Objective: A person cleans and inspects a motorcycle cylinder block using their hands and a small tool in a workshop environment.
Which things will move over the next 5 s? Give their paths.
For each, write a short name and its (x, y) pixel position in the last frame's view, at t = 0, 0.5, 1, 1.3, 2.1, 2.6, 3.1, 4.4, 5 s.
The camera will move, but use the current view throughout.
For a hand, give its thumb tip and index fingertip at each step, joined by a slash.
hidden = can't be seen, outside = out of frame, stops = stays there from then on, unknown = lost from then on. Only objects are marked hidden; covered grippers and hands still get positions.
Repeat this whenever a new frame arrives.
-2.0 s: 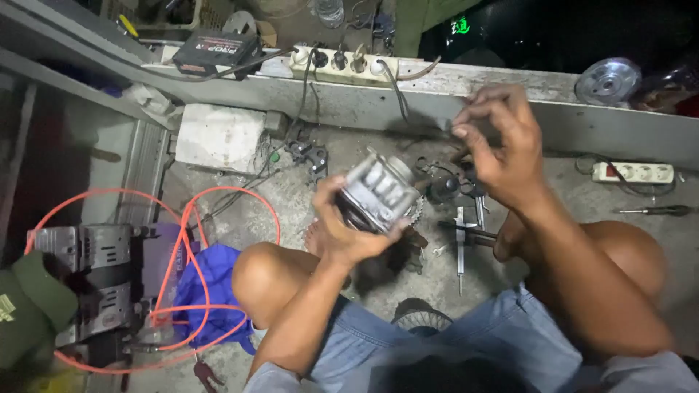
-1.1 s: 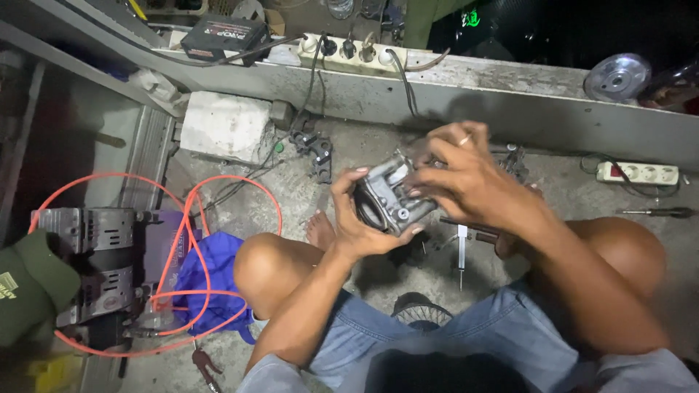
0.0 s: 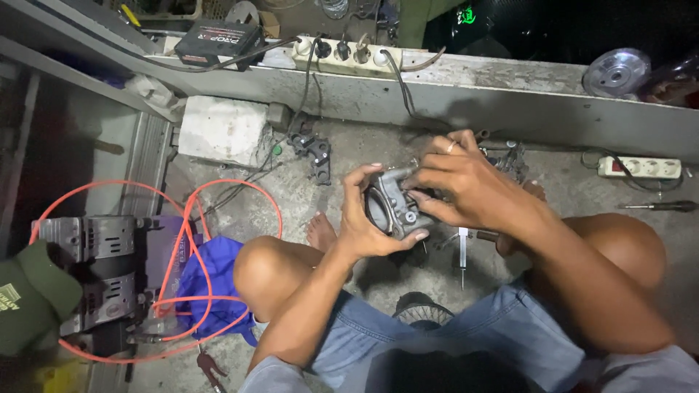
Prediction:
left hand: (421, 233)/(373, 169) (420, 235)/(371, 169) (421, 244)/(381, 169) (418, 247)/(384, 172) (416, 245)/(384, 172) (412, 235)/(380, 161) (411, 230)/(375, 160) (411, 238)/(381, 152) (413, 235)/(380, 160)
right hand: (414, 195)/(422, 193) (419, 202)/(421, 201) (429, 209)/(424, 206) (432, 214)/(422, 210) (424, 213)/(414, 203) (418, 205)/(411, 198) (422, 204)/(414, 199) (414, 205)/(420, 198) (411, 206)/(419, 193)

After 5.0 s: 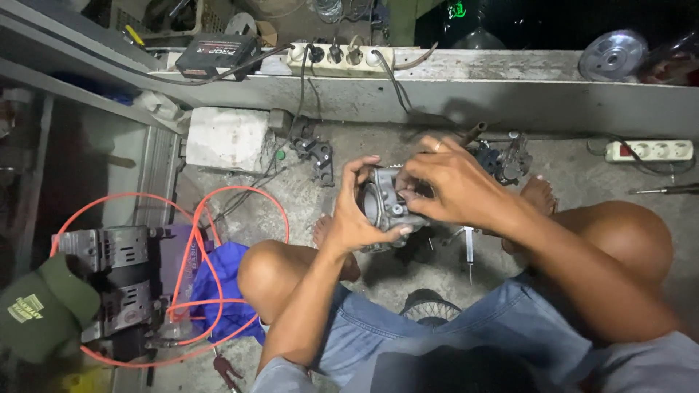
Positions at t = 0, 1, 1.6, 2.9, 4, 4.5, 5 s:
left hand: (406, 228)/(370, 157) (417, 233)/(379, 170) (417, 230)/(378, 169) (410, 237)/(367, 173) (414, 234)/(373, 174) (416, 236)/(379, 182) (412, 232)/(373, 180)
right hand: (405, 201)/(412, 187) (419, 203)/(418, 184) (416, 200)/(420, 188) (408, 191)/(403, 190) (423, 183)/(420, 188) (415, 188)/(424, 192) (390, 196)/(392, 195)

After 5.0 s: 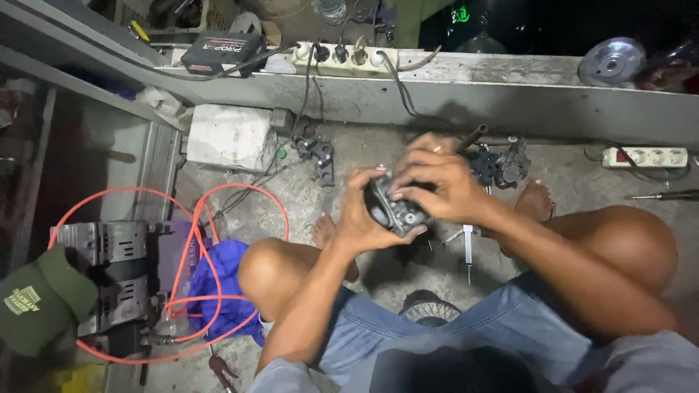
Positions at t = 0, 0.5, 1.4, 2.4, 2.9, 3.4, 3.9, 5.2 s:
silver motorcycle cylinder block: (398, 205) (375, 186) (368, 185) (376, 195) (373, 195) (373, 195) (374, 196) (375, 200)
small dark piece of sandpaper: hidden (466, 106) (396, 168) (395, 170) (403, 168) (402, 168) (402, 175) (400, 186)
left hand: (415, 229)/(377, 177) (372, 205)/(323, 149) (337, 148)/(346, 160) (357, 163)/(354, 163) (351, 165)/(350, 164) (352, 165)/(350, 163) (353, 169)/(352, 167) (356, 166)/(350, 178)
right hand: (394, 193)/(396, 192) (472, 105)/(476, 104) (400, 171)/(394, 164) (393, 173)/(399, 166) (401, 173)/(408, 176) (398, 175)/(406, 176) (402, 183)/(404, 179) (397, 193)/(402, 187)

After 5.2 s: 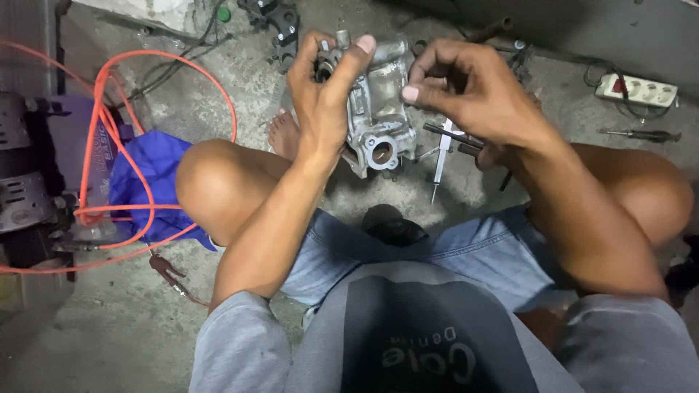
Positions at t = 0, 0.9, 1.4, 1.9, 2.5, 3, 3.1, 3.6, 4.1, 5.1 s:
silver motorcycle cylinder block: (376, 104) (378, 105) (378, 90) (361, 83) (363, 80) (380, 97) (379, 93) (382, 95) (384, 96) (376, 83)
small dark piece of sandpaper: (412, 86) (414, 77) (421, 81) (466, 41) (459, 48) (427, 77) (427, 77) (422, 74) (427, 62) (409, 66)
left hand: (362, 44)/(345, 63) (371, 49)/(357, 71) (353, 32)/(342, 48) (321, 25)/(320, 48) (329, 26)/(333, 37) (359, 36)/(347, 63) (357, 33)/(347, 58) (361, 31)/(346, 61) (371, 37)/(358, 61) (361, 23)/(351, 52)
right hand: (405, 97)/(414, 89) (406, 90)/(416, 83) (419, 91)/(431, 77) (458, 31)/(483, 55) (457, 46)/(463, 44) (428, 84)/(419, 45) (430, 88)/(421, 43) (423, 81)/(422, 44) (425, 57)/(422, 51) (408, 80)/(411, 70)

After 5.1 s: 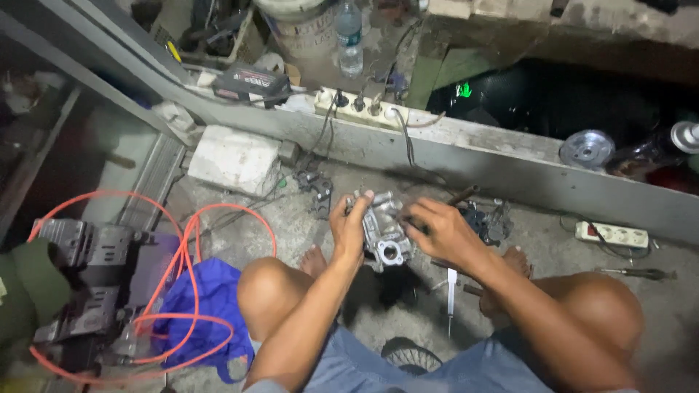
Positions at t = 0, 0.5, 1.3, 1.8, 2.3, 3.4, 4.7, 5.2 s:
small dark piece of sandpaper: (404, 217) (409, 227) (407, 220) (397, 215) (391, 206) hidden hidden hidden
left hand: (373, 195)/(367, 210) (379, 199)/(372, 214) (384, 199)/(377, 214) (378, 199)/(371, 215) (373, 194)/(366, 210) (377, 202)/(360, 205) (387, 203)/(380, 220) (385, 203)/(371, 210)
right hand: (405, 226)/(406, 219) (412, 237)/(395, 220) (406, 228)/(402, 214) (393, 219)/(395, 212) (394, 222)/(388, 219) (394, 216)/(407, 204) (389, 223)/(397, 205) (392, 218)/(400, 200)

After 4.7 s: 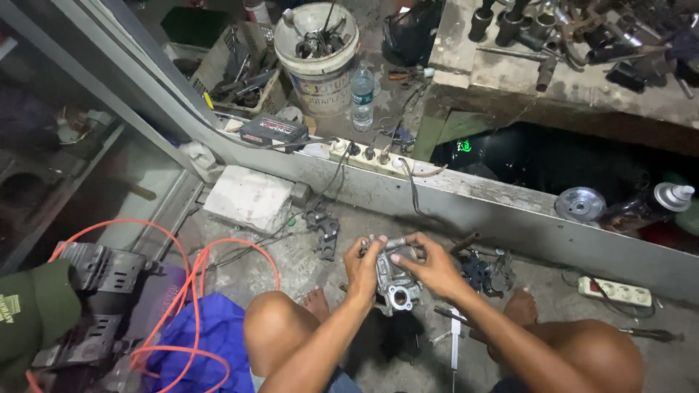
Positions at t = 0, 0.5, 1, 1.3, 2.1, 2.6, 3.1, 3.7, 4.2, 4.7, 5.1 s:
silver motorcycle cylinder block: (393, 271) (394, 272) (399, 271) (399, 272) (402, 257) (397, 260) (398, 259) (397, 261) (398, 262) (395, 263) (392, 264)
left hand: (392, 239)/(385, 255) (389, 239)/(376, 246) (397, 241)/(389, 252) (395, 242)/(385, 250) (399, 228)/(375, 228) (392, 227)/(367, 230) (393, 227)/(369, 234) (395, 225)/(369, 234) (397, 223)/(372, 237) (391, 232)/(362, 242) (390, 235)/(360, 240)
right hand: (393, 259)/(401, 242) (395, 254)/(404, 238) (394, 275)/(403, 240) (389, 258)/(400, 239) (395, 269)/(410, 219) (385, 265)/(395, 225) (390, 268)/(403, 227) (390, 268)/(400, 229) (395, 265)/(401, 226) (393, 257)/(406, 228) (394, 247)/(413, 217)

